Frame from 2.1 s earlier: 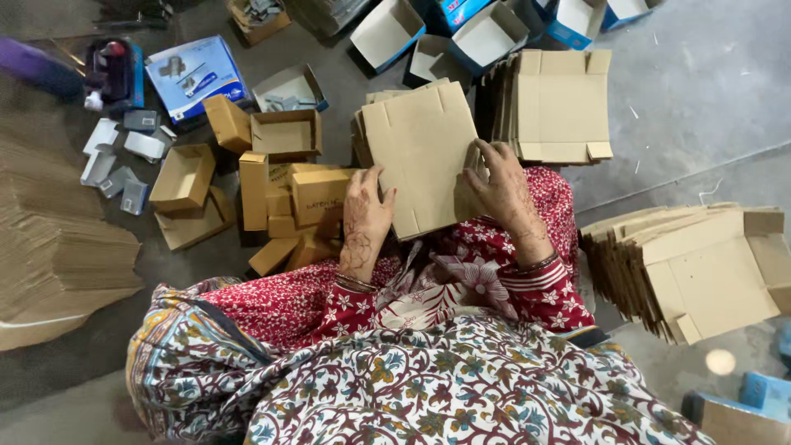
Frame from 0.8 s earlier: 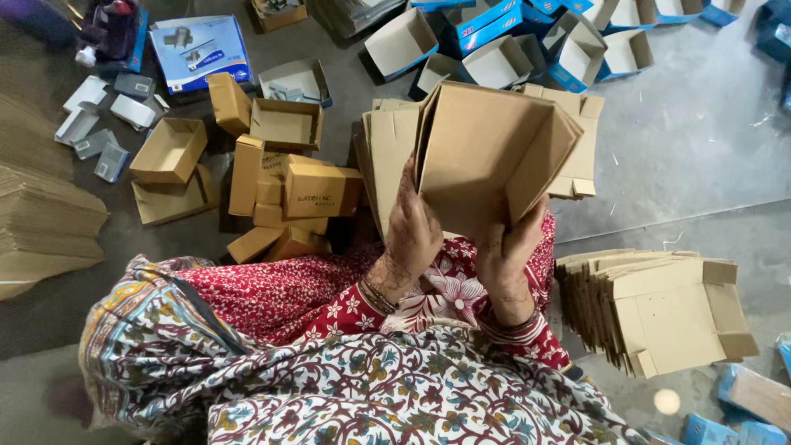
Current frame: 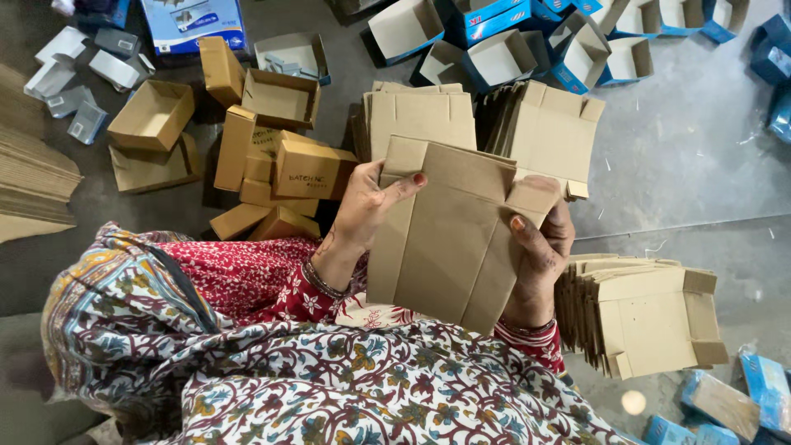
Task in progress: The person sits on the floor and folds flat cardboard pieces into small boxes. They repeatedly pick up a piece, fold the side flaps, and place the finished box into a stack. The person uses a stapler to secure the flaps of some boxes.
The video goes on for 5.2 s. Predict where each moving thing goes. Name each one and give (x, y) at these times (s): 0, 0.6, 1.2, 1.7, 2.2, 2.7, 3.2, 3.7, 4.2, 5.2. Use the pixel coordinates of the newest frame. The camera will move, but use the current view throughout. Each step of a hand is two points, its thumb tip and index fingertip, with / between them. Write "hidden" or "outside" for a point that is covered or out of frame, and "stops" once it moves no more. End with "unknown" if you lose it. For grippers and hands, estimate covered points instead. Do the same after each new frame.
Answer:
bunch of brown cardboard box blanks: (455, 235) (457, 251) (450, 243) (434, 129) (462, 243) (459, 245) (446, 254) (450, 266) (456, 261) (659, 343)
left hand: (420, 179)/(424, 166) (425, 191)/(419, 179) (396, 156)/(418, 148) (383, 173)/(376, 151) (427, 195)/(431, 194) (429, 198)/(432, 179) (426, 182)/(423, 168) (416, 205)/(404, 211) (423, 214)/(464, 192) (421, 201)/(438, 173)
right hand: (520, 220)/(527, 189) (513, 210)/(519, 186) (524, 199)/(526, 182) (470, 238)/(491, 203) (529, 219)/(539, 184) (530, 225)/(535, 210) (511, 222)/(518, 212) (515, 225)/(508, 220) (493, 236)/(480, 220) (668, 363)/(745, 382)

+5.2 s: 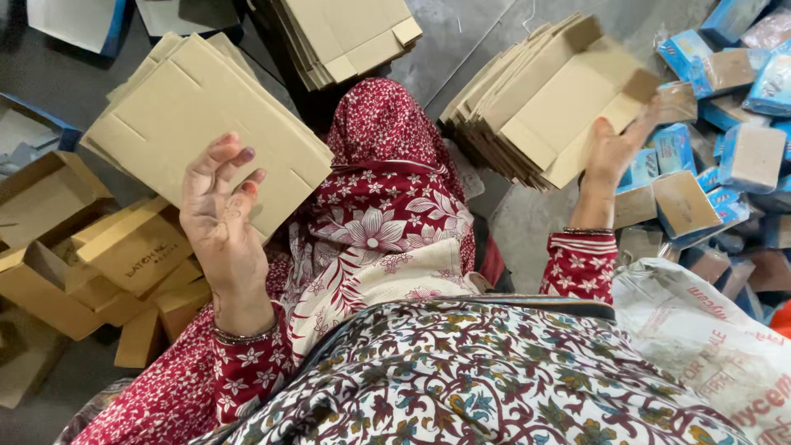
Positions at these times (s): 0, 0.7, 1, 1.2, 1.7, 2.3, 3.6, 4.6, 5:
bunch of brown cardboard box blanks: (578, 105) (561, 98) stops
bunch of brown cardboard box blanks: (210, 133) (234, 135) (241, 132) (239, 133) (241, 108) (273, 21) (308, 200) (320, 192) (237, 71)
left hand: (249, 189)/(230, 151) (215, 184)/(173, 164) (222, 179)/(182, 160) (223, 177)/(180, 159) (203, 155)/(159, 128) (269, 132)/(211, 103) (216, 188)/(185, 136) (206, 196)/(170, 154) (237, 180)/(190, 137)
right hand: (597, 115)/(666, 80) (350, 116)/(342, 73) (288, 112)/(269, 72) (292, 112)/(272, 74) (279, 95)/(262, 54) (300, 44)/(293, 3) (318, 124)/(298, 64) (356, 90)/(341, 57) (333, 159)/(322, 119)

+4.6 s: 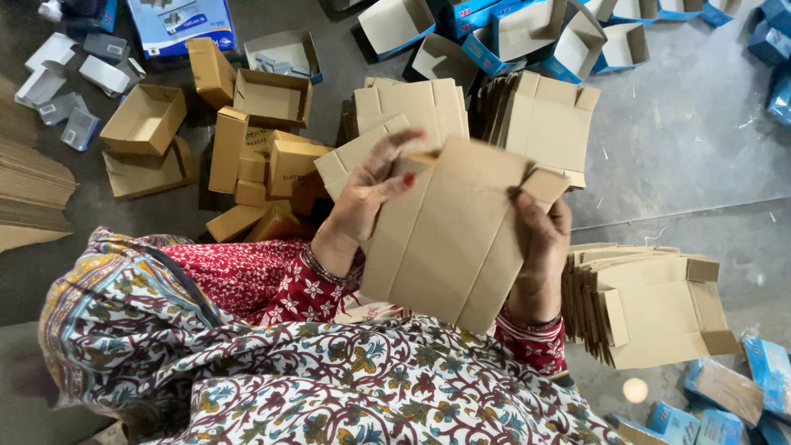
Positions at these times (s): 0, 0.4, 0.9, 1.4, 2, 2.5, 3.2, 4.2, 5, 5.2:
bunch of brown cardboard box blanks: (455, 235) (470, 130) (464, 225) (459, 231) (451, 240) (449, 254) (552, 258) (670, 310) stops
bunch of brown cardboard box blanks: (358, 161) (358, 161) (358, 161) (358, 161) (358, 161) (358, 161) (358, 161) (404, 179) (427, 151) (422, 148)
left hand: (402, 179)/(409, 143) (417, 186)/(412, 141) (417, 186)/(422, 182) (415, 186)/(422, 179) (415, 187)/(413, 173) (417, 200)/(436, 197) (376, 179)/(378, 145) (337, 171)/(310, 130) (381, 151)/(360, 110) (383, 157)/(365, 120)
right hand: (535, 195)/(538, 170) (477, 222)/(489, 194) (540, 210)/(548, 166) (530, 219)/(540, 182) (523, 203)/(527, 188) (478, 220)/(465, 207) (588, 270)/(639, 235) (683, 304)/(725, 291) (464, 157)/(479, 129) (460, 160)/(475, 131)

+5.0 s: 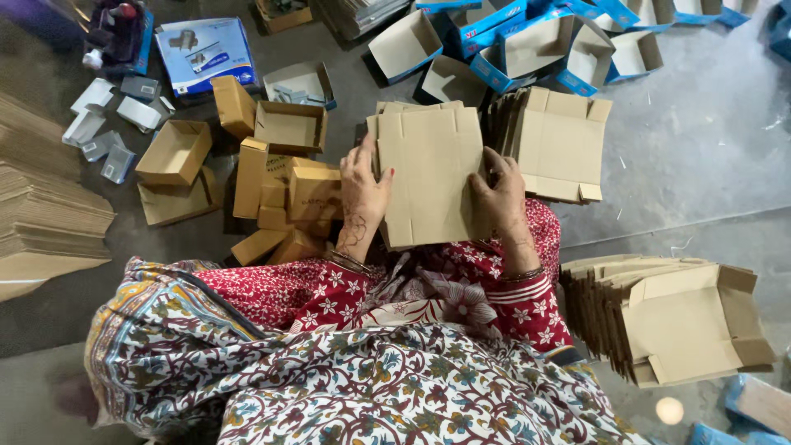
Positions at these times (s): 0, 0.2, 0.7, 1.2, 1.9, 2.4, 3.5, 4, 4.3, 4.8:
bunch of brown cardboard box blanks: (431, 176) (429, 174) (429, 177) (457, 159) (512, 181) (465, 251) (494, 138) (469, 243) (462, 257) (454, 266)
left hand: (391, 172)/(370, 134) (394, 177)/(375, 143) (390, 171)/(376, 142) (406, 164)/(405, 143) (441, 198)/(435, 150) (431, 200)/(433, 191) (438, 218)/(422, 170) (430, 207)/(431, 201) (430, 207)/(431, 190) (428, 198)/(428, 186)
right hand: (472, 174)/(485, 146) (468, 177)/(482, 148) (472, 177)/(485, 145) (496, 168)/(501, 153) (526, 208)/(566, 180) (531, 235)/(544, 202) (512, 214)/(519, 194) (549, 230)/(550, 191) (531, 231)/(535, 212) (523, 233)/(520, 230)

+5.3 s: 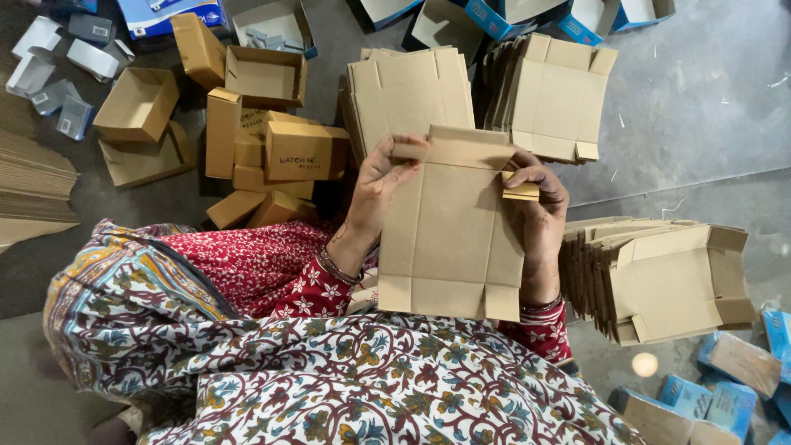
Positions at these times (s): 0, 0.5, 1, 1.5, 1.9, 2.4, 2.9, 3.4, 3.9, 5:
bunch of brown cardboard box blanks: (452, 226) (453, 231) (447, 240) (521, 234) (685, 295) (692, 289) stops
bunch of brown cardboard box blanks: (410, 99) (410, 99) (410, 99) (410, 99) (410, 99) (410, 99) (409, 128) (420, 111) (479, 107) (450, 228)
left hand: (410, 163)/(419, 153) (420, 187)/(424, 187) (431, 191)/(458, 183) (424, 180)/(432, 140) (401, 166)/(407, 145) (356, 151)/(355, 127) (373, 157)/(364, 132) (375, 148)/(349, 101) (438, 189)/(429, 138) (401, 165)/(413, 129)
right hand: (514, 192)/(514, 184) (498, 187)/(496, 164) (490, 217)/(462, 188) (554, 236)/(597, 189) (700, 329)/(773, 331) (642, 260)/(710, 246) (456, 148)/(469, 106) (472, 133)/(494, 93) (511, 123)/(528, 106) (510, 182)/(510, 122)

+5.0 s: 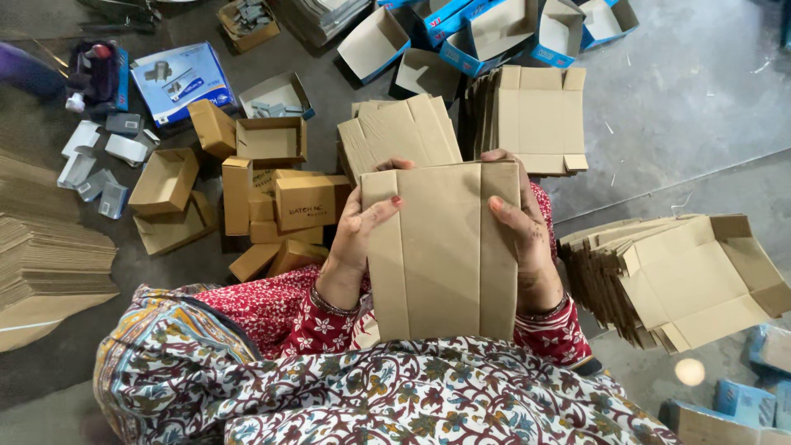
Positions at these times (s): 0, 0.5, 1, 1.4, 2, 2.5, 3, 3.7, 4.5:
bunch of brown cardboard box blanks: (442, 251) (438, 251) (458, 249) (448, 261) (437, 146) (453, 237) (451, 243) (447, 264) (452, 249)
left hand: (396, 201)/(402, 168) (399, 191)/(401, 171) (413, 206)/(406, 201) (414, 196)/(400, 211) (405, 208)/(405, 191) (409, 203)/(411, 195) (403, 192)/(395, 173) (405, 184)/(413, 176) (395, 194)/(396, 177)
right hand: (492, 202)/(487, 149) (489, 215)/(494, 187) (508, 198)/(518, 188) (495, 198)/(495, 189) (490, 215)/(508, 195) (519, 207)/(522, 170) (518, 204)/(521, 207) (508, 229)/(509, 224) (504, 194)/(504, 176)

